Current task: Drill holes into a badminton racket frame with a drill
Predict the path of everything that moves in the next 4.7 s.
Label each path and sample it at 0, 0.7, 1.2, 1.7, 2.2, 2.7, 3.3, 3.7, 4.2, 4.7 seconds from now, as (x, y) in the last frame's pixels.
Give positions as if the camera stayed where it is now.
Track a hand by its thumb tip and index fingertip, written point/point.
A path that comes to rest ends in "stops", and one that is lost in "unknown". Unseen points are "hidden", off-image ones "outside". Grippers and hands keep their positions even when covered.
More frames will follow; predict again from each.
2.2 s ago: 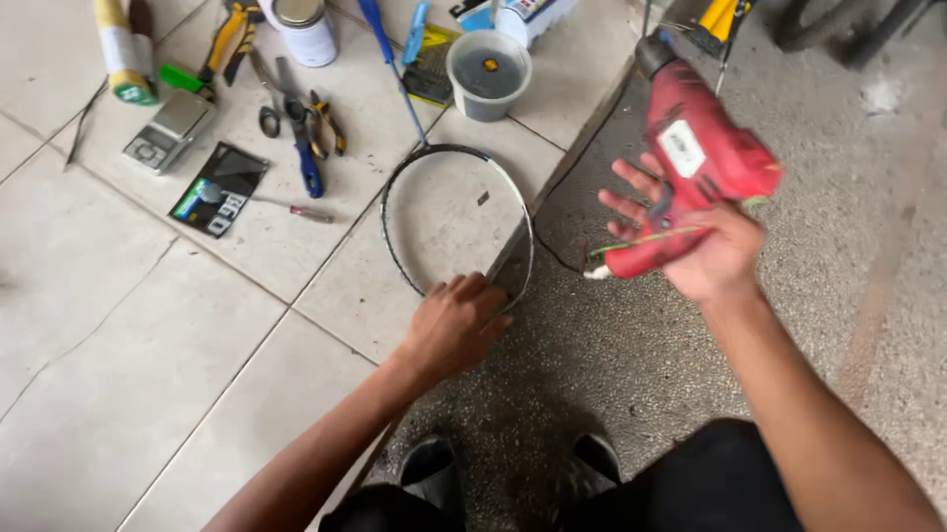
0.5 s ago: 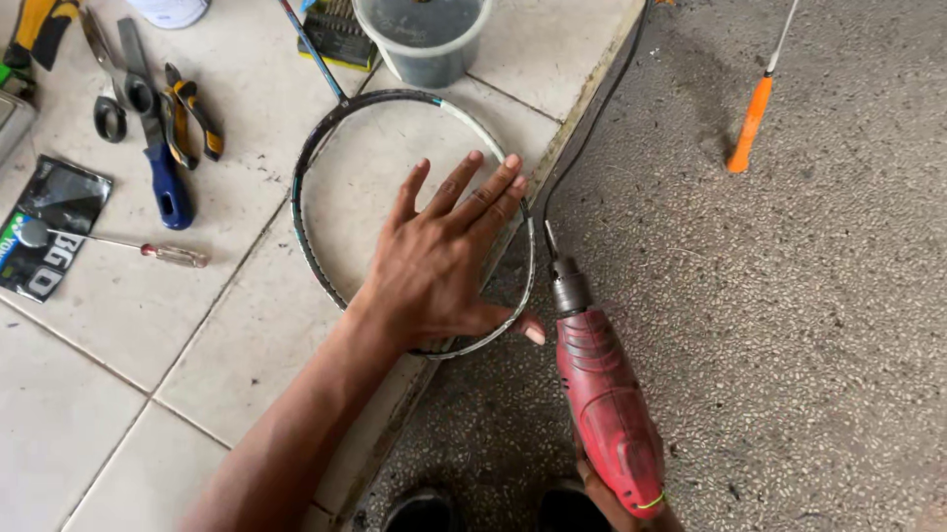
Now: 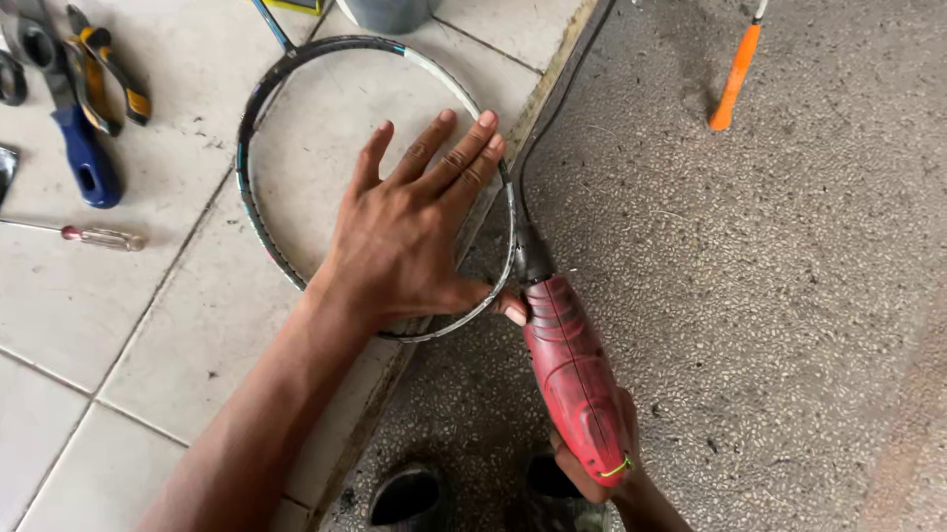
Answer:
red electric drill: hidden (571, 345) (569, 337) (570, 355) (590, 359) (578, 337) (576, 345) (574, 352) (566, 353) (555, 348)

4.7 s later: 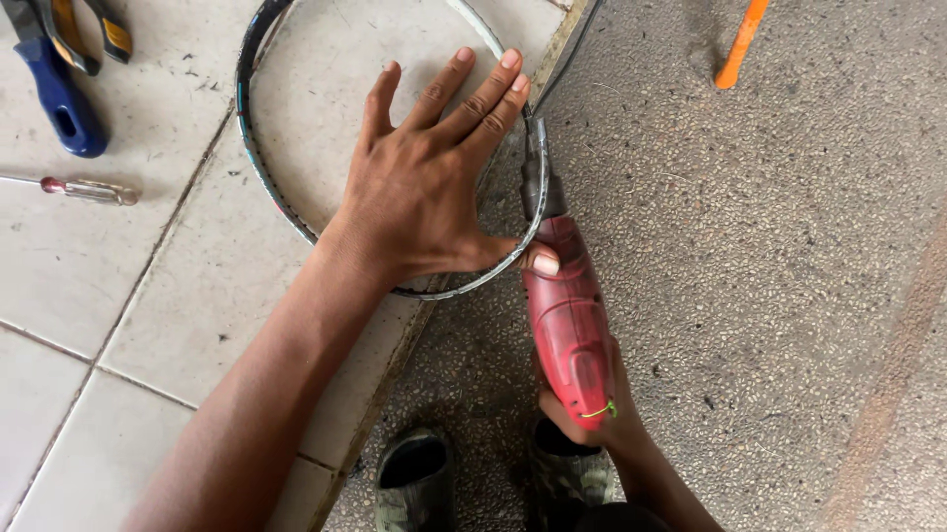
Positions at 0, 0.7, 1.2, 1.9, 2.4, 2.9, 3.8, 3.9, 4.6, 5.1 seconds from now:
red electric drill: (565, 306) (600, 292) (600, 309) (575, 304) (604, 312) (599, 290) (605, 305) (607, 306) (580, 306) (574, 303)
left hand: (541, 256)/(522, 83) (551, 275)/(523, 81) (549, 270)/(521, 81) (536, 252)/(521, 85) (549, 275)/(520, 83) (547, 272)/(522, 84) (550, 275)/(520, 84) (550, 274)/(520, 84) (544, 263)/(522, 84) (539, 254)/(521, 84)
right hand: (544, 391)/(568, 349) (571, 388)/(552, 332) (561, 400)/(560, 390) (540, 395)/(548, 331) (572, 423)/(545, 353) (567, 403)/(539, 335) (576, 412)/(549, 347) (576, 414)/(549, 349) (544, 390)/(542, 333) (544, 389)/(538, 340)

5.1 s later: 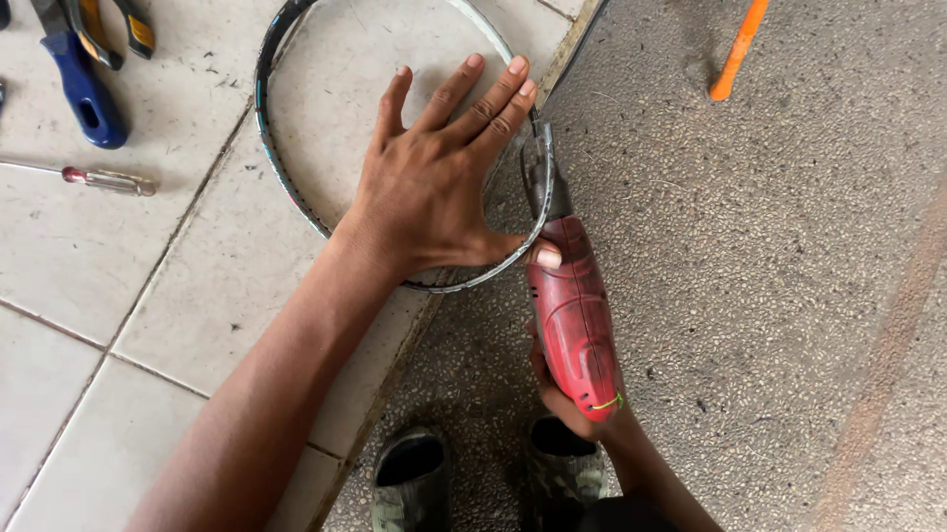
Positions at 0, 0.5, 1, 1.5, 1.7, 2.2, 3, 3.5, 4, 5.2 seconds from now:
red electric drill: (573, 303) (599, 302) (601, 289) (587, 306) (566, 305) (591, 294) (610, 308) (587, 299) (584, 290) (596, 298)
left hand: (544, 251)/(531, 88) (553, 261)/(530, 88) (555, 266)/(532, 85) (553, 263)/(530, 87) (549, 252)/(532, 88) (550, 253)/(532, 88) stops
right hand: (542, 387)/(538, 338) (564, 397)/(553, 358) (566, 383)/(550, 335) (552, 394)/(544, 361) (549, 391)/(544, 357) (553, 396)/(538, 337) (575, 419)/(557, 354) (549, 396)/(537, 346) (546, 385)/(533, 333) (561, 390)/(552, 348)

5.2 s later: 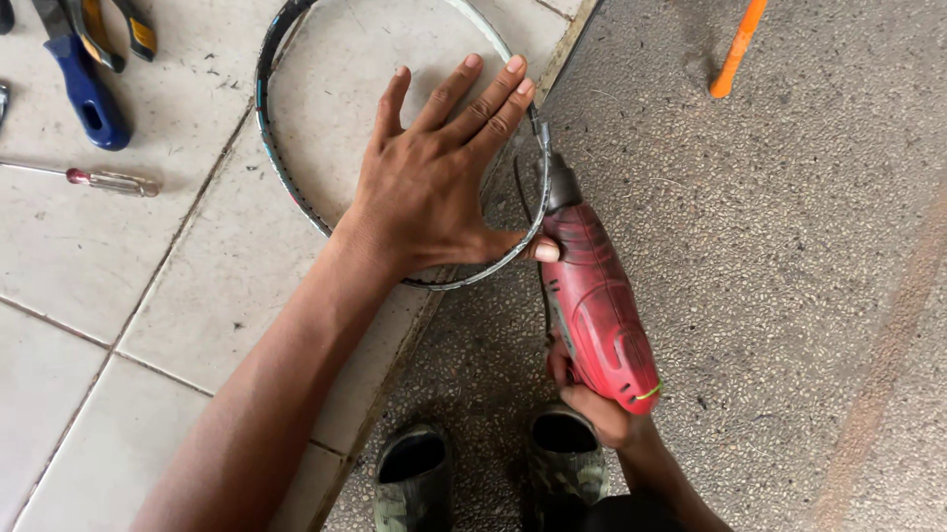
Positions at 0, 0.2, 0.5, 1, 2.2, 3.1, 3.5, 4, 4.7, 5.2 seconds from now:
red electric drill: (595, 296) (598, 299) (597, 291) (584, 304) (596, 289) (594, 294) (581, 283) (562, 302) (599, 295) (559, 305)
right hand: (560, 387)/(551, 345) (566, 395)/(561, 368) (562, 383)/(557, 353) (558, 386)/(553, 340) (560, 390)/(549, 345) (561, 397)/(549, 358) (544, 376)/(542, 353) (536, 379)/(542, 338) (566, 384)/(556, 344) (544, 380)/(541, 360)

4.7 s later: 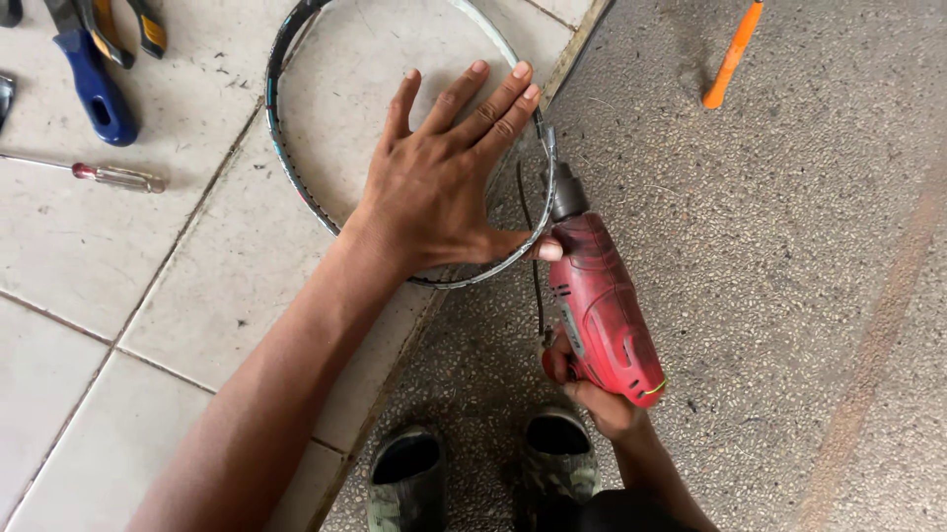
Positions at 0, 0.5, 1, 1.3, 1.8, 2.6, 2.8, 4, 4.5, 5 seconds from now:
red electric drill: (599, 297) (559, 306) (594, 304) (660, 294) outside outside outside outside stops
unstrung badminton racket with blue grip: (410, 136) (413, 134) (411, 129) (407, 127) (398, 118) hidden hidden hidden (430, 141) (422, 116)
left hand: (557, 256)/(533, 89) (550, 246)/(533, 91) (558, 254)/(536, 88) (557, 256)/(536, 81) (552, 255)/(549, 47) unknown
right hand: (564, 384)/(555, 345) (542, 380)/(539, 360) (558, 399)/(547, 356) (625, 394)/(614, 337) (561, 71)/outside (537, 7)/outside (534, 25)/outside (452, 291)/(447, 244) (590, 141)/(552, 134) (535, 91)/(565, 56)

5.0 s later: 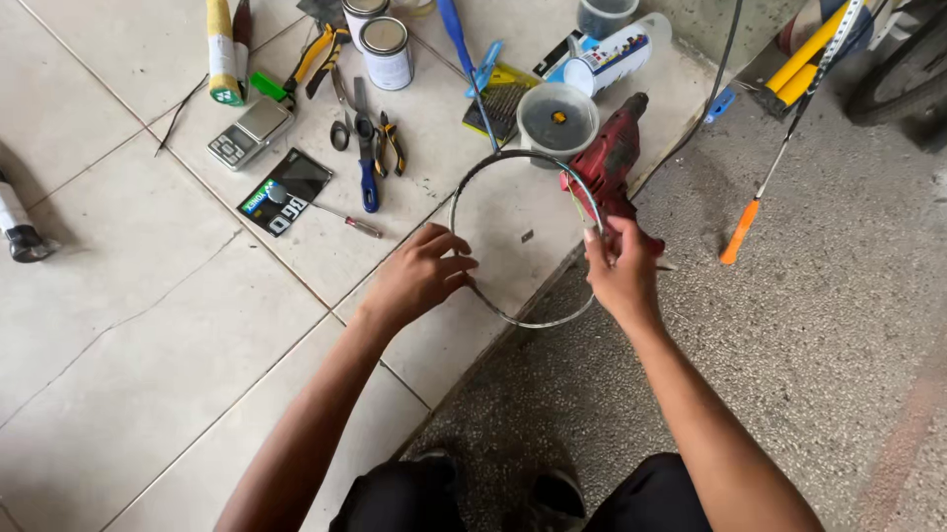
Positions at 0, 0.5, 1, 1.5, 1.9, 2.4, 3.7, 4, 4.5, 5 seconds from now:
red electric drill: (610, 163) (609, 159) (667, 171) (671, 270) (599, 298) (607, 331) (628, 323) (651, 394) (622, 426) (604, 414)
unstrung badminton racket with blue grip: (527, 238) (505, 245) (546, 223) (560, 213) (562, 232) (570, 253) (581, 251) (585, 247) (597, 258) (590, 258)
left hand: (469, 277)/(472, 268) (445, 288)/(455, 278) (496, 269)/(498, 264) (515, 258)/(515, 255) (513, 260)/(521, 261) (503, 270)/(522, 277) (531, 278)/(535, 285) (522, 269)/(540, 275) (540, 282)/(548, 288) (539, 281)/(545, 286)
right hand: (587, 238)/(606, 224) (568, 216)/(640, 176) (627, 219)/(660, 203) (641, 330)/(638, 297) (601, 351)/(598, 310) (591, 383)/(595, 318) (594, 371)/(590, 320) (626, 448)/(614, 404) (624, 489)/(633, 455) (613, 486)/(632, 443)

